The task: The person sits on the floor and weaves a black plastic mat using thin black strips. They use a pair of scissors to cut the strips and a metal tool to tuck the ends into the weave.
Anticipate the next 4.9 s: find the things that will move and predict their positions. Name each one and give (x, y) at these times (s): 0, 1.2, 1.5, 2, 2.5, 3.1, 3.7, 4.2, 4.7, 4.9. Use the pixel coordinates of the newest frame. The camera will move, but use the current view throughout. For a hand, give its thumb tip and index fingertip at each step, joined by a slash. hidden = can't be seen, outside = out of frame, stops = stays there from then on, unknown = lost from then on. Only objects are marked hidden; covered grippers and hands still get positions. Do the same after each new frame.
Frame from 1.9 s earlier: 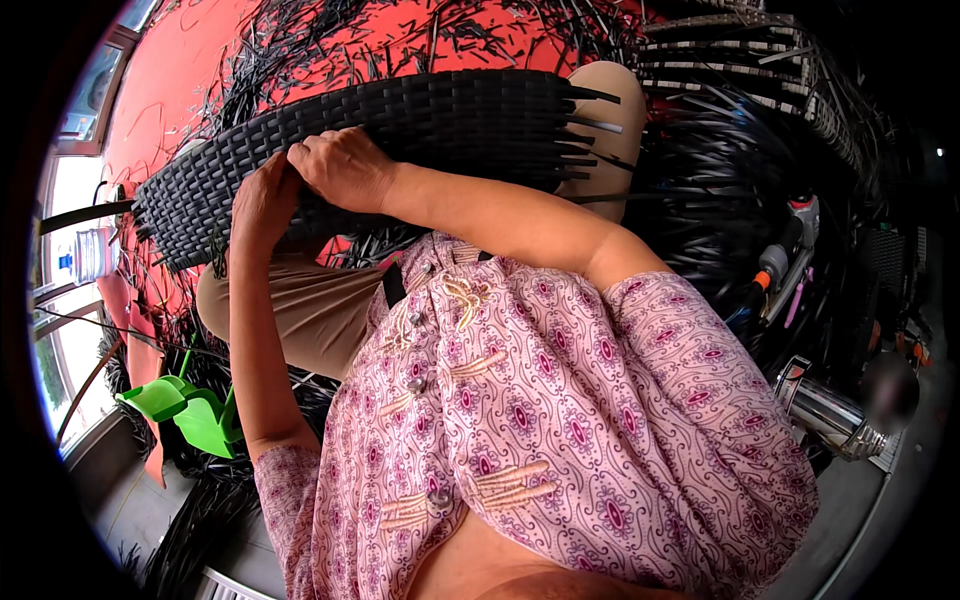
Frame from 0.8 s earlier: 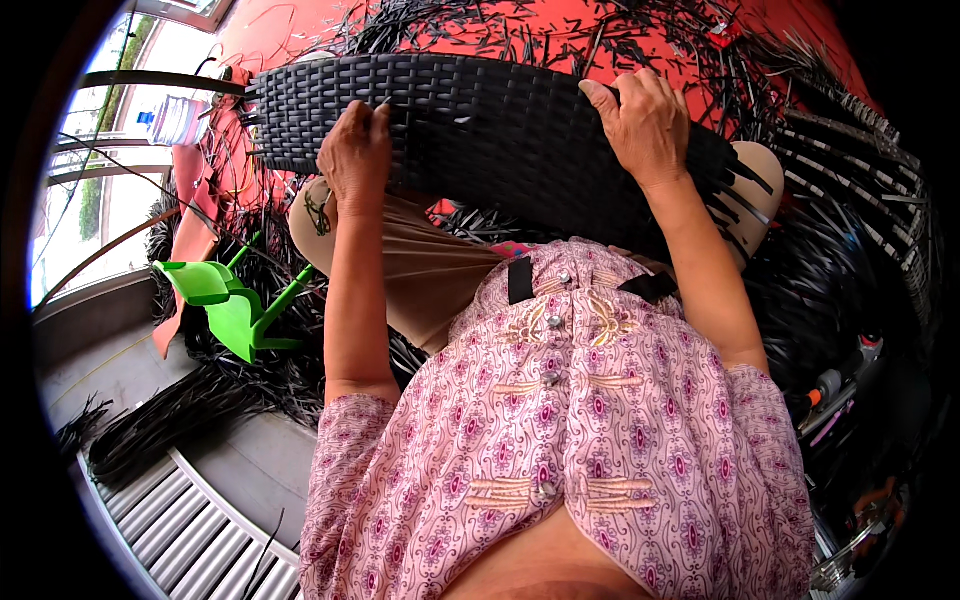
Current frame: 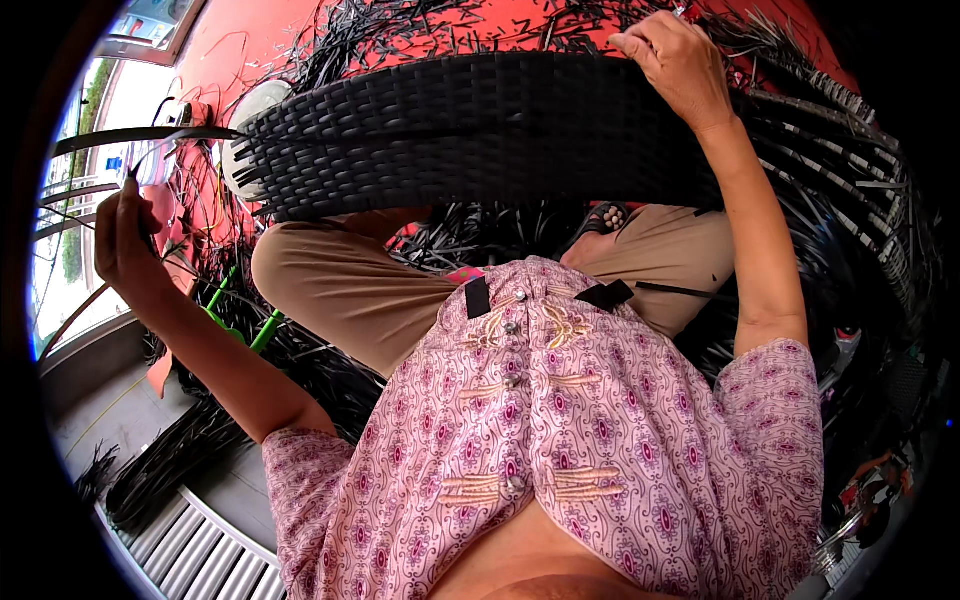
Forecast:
pointed metal weaving tool: (132, 177) (459, 206) (536, 224) (483, 253) (423, 156) (414, 140) (415, 136) (420, 133) (439, 132) (444, 131)
thin black plastic strip: (187, 138) (614, 207) (510, 163) (497, 161) (498, 166) (495, 170) (495, 171) (497, 169) (496, 166) (506, 165)
left hand: (128, 190)/(140, 199) (554, 194)/(556, 185) (520, 225)/(522, 219) (467, 269)/(476, 273) (395, 178)/(398, 163) (378, 151)/(394, 129) (381, 148)/(396, 127) (388, 138)/(395, 126) (410, 132)/(413, 124) (417, 131)/(418, 121)
right hand: (609, 33)/(626, 28) (697, 139)/(675, 125) (517, 135)/(519, 138) (509, 142)/(516, 141) (512, 160)/(516, 157) (513, 164)/(517, 159) (517, 163)/(519, 158) (519, 162)/(521, 159) (513, 159)/(523, 158) (514, 136)/(526, 142)

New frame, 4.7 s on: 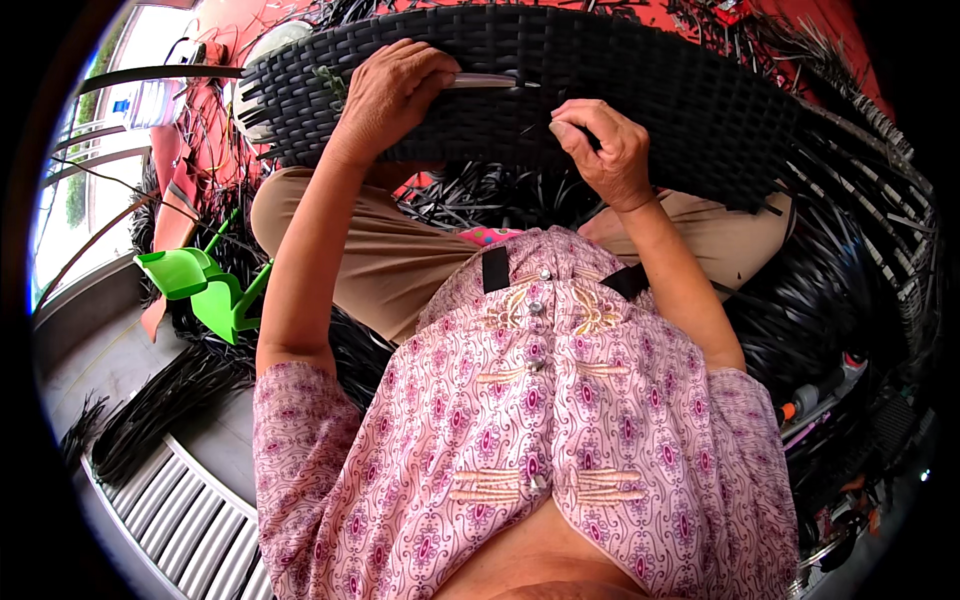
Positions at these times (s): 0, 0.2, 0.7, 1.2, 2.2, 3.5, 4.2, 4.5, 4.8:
black woven plastic mat: (525, 90) (517, 87) (504, 85) (499, 83) (478, 87) (493, 83) (486, 84) (478, 84) (471, 85)
pointed metal weaving tool: (477, 81) (483, 81) (480, 81) (462, 80) (420, 86) (438, 83) (417, 86) (409, 92) (374, 98)
thin black plastic strip: (537, 126) (549, 126) (531, 84) (532, 75) (522, 89) (485, 77) (585, 90) (584, 87) (574, 88)
left hand: (446, 77)/(450, 68) (453, 76)/(455, 66) (453, 76)/(455, 70) (431, 80)/(438, 66) (381, 103)/(392, 80) (409, 80)/(412, 77) (393, 89)/(397, 79) (389, 143)/(386, 92) (367, 153)/(344, 100)
right hand: (557, 120)/(568, 122) (563, 96)/(574, 105) (538, 87)/(561, 97) (552, 82)/(545, 67) (499, 62)/(501, 54) (504, 84)/(496, 62) (468, 89)/(463, 74) (464, 88)/(468, 80) (446, 81)/(447, 74)

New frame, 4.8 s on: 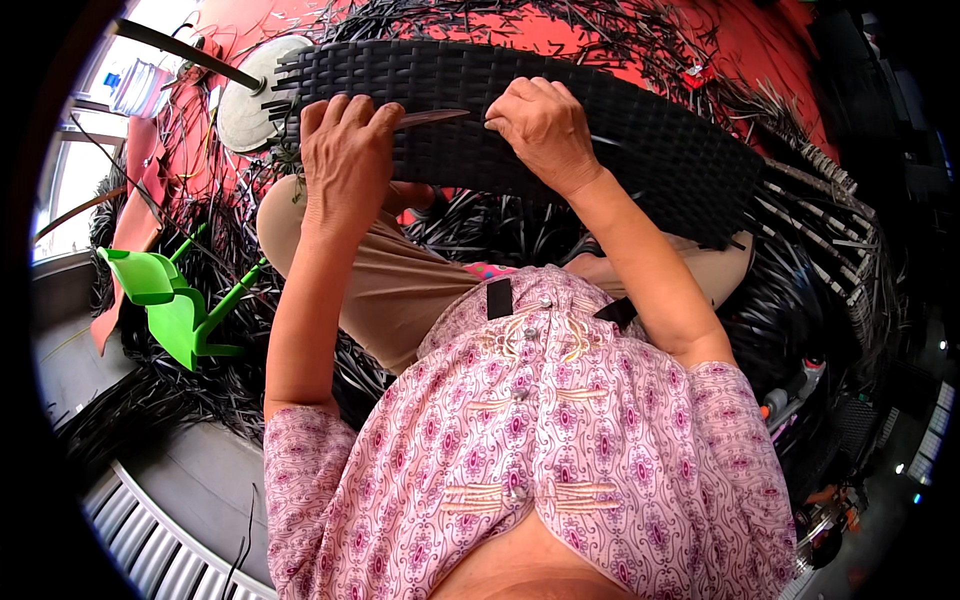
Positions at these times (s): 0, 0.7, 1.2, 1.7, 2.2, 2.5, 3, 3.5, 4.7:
pointed metal weaving tool: (423, 117) (408, 104) (414, 105) (422, 104) (438, 108) (434, 110) (405, 112) (452, 87) (241, 94)
thin black plastic strip: (603, 139) (482, 76) (495, 77) (496, 83) (481, 114) (466, 111) (456, 106) (581, 151) (443, 100)
left hand: (401, 170)/(398, 111) (376, 100)/(386, 96) (380, 98)/(393, 92) (393, 97)/(395, 93) (417, 102)/(419, 99) (413, 105)/(416, 101) (388, 105)/(380, 106) (450, 112)/(423, 115) (259, 104)/(253, 125)
right hand: (492, 116)/(496, 109) (479, 83)/(477, 80) (496, 76)/(487, 79) (498, 83)/(489, 92) (498, 114)/(508, 124) (472, 118)/(485, 115) (465, 115)/(471, 99) (471, 153)/(484, 130) (613, 131)/(626, 98)

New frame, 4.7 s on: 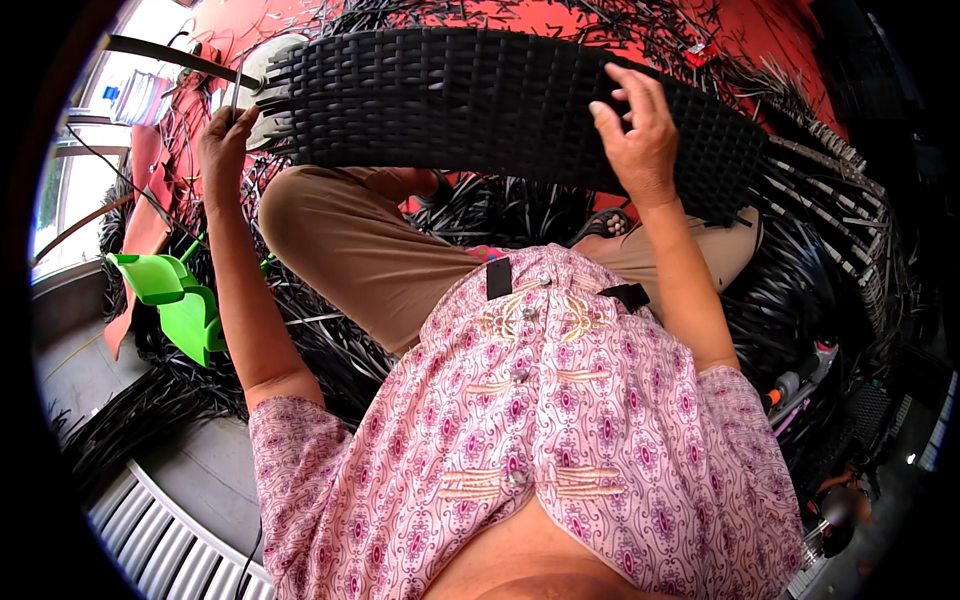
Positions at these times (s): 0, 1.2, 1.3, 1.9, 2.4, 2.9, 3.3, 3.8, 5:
black woven plastic mat: (518, 108) (592, 161) (573, 159) (639, 160) (639, 160) (650, 156) (650, 159) (639, 158) (619, 160)
pointed metal weaving tool: (235, 96) (399, 153) (380, 169) (494, 153) (528, 156) (539, 149) (531, 152) (558, 152) (547, 155)
thin black plastic strip: (435, 87) (597, 179) (621, 164) (592, 193) (646, 188) (644, 191) (637, 193) (631, 189) (573, 147)
left hand: (253, 105)/(249, 125) (412, 186)/(408, 197) (404, 198)/(397, 208) (553, 208)/(539, 194) (510, 175)/(511, 154) (516, 161)/(528, 145) (511, 162)/(512, 144) (542, 160)/(541, 144) (536, 165)/(529, 151)
right hand: (603, 107)/(614, 72) (808, 144)/(811, 157) (814, 146)/(832, 165) (637, 199)/(614, 193) (688, 195)/(673, 188) (680, 196)/(664, 193) (678, 200)/(663, 196) (659, 196)/(648, 191) (590, 149)/(579, 131)

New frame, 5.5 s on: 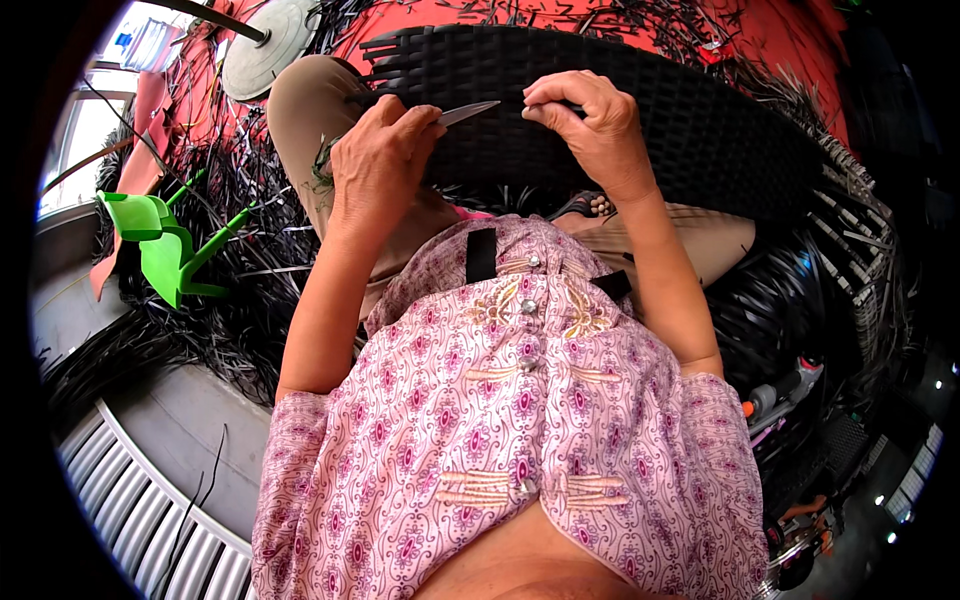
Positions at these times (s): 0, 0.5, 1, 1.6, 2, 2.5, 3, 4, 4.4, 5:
black woven plastic mat: (588, 114) (588, 113) (590, 113) (585, 113) (582, 110) (575, 111) stops
pointed metal weaving tool: (459, 112) (456, 103) (479, 102) (480, 106) (474, 106) (448, 111) (404, 109) (427, 102) stops
thin black plastic strip: (528, 105) (526, 89) (528, 83) (512, 105) (505, 102) (478, 104) (460, 90) (475, 90) (475, 110) (464, 101)
left hand: (442, 129)/(439, 116) (436, 109)/(436, 98) (460, 108)/(456, 93) (464, 114)/(460, 98) (459, 113)/(455, 97) (436, 121)/(429, 105) (377, 122)/(378, 108) (405, 111)/(400, 96) (406, 115)/(400, 99) (427, 111)/(400, 103)
right hand: (531, 109)/(537, 104) (532, 92)/(526, 82) (537, 94)/(535, 88) (528, 111)/(537, 113) (519, 109)/(524, 102) (493, 113)/(490, 103) (463, 97)/(469, 85) (489, 103)/(488, 96) (496, 109)/(495, 108) (471, 114)/(473, 95)

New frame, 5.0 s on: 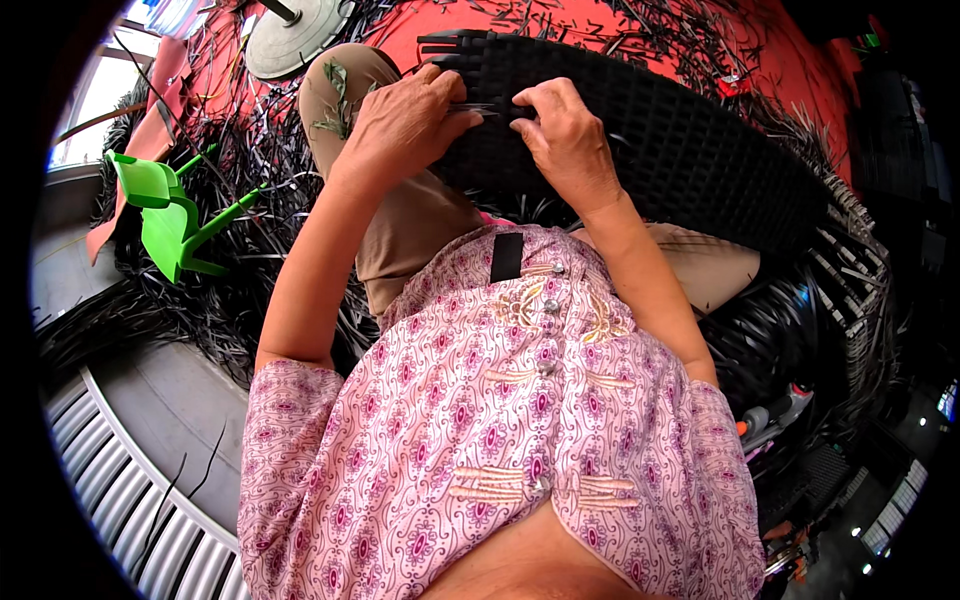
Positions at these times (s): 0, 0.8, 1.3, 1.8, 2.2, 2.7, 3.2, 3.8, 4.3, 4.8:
black woven plastic mat: (618, 132) (633, 146) (631, 140) (627, 140) (628, 139) (627, 141) (619, 137) (613, 138) (609, 138) (604, 135)
pointed metal weaving tool: (474, 108) hidden hidden hidden hidden hidden hidden (429, 104) (410, 96) (426, 95)
thin black plastic strip: (513, 109) (613, 138) (621, 128) (617, 134) (609, 140) (615, 133) (550, 113) (450, 95) hidden hidden
left hand: (477, 114)/(450, 102) (491, 111)/(447, 112) (494, 108)/(449, 109) (492, 111)/(449, 112) (492, 111)/(449, 114) (494, 112)/(450, 114) (441, 102)/(401, 110) (418, 102)/(387, 121) (425, 113)/(421, 89) (433, 115)/(437, 96)
right hand: (518, 123)/(524, 106) (623, 150)/(616, 147) (657, 122)/(656, 116) (633, 141)/(627, 119) (616, 147)/(618, 140) (628, 144)/(641, 147) (612, 125)/(635, 107) (471, 112)/(476, 106) (500, 110)/(508, 115) (495, 108)/(509, 115)

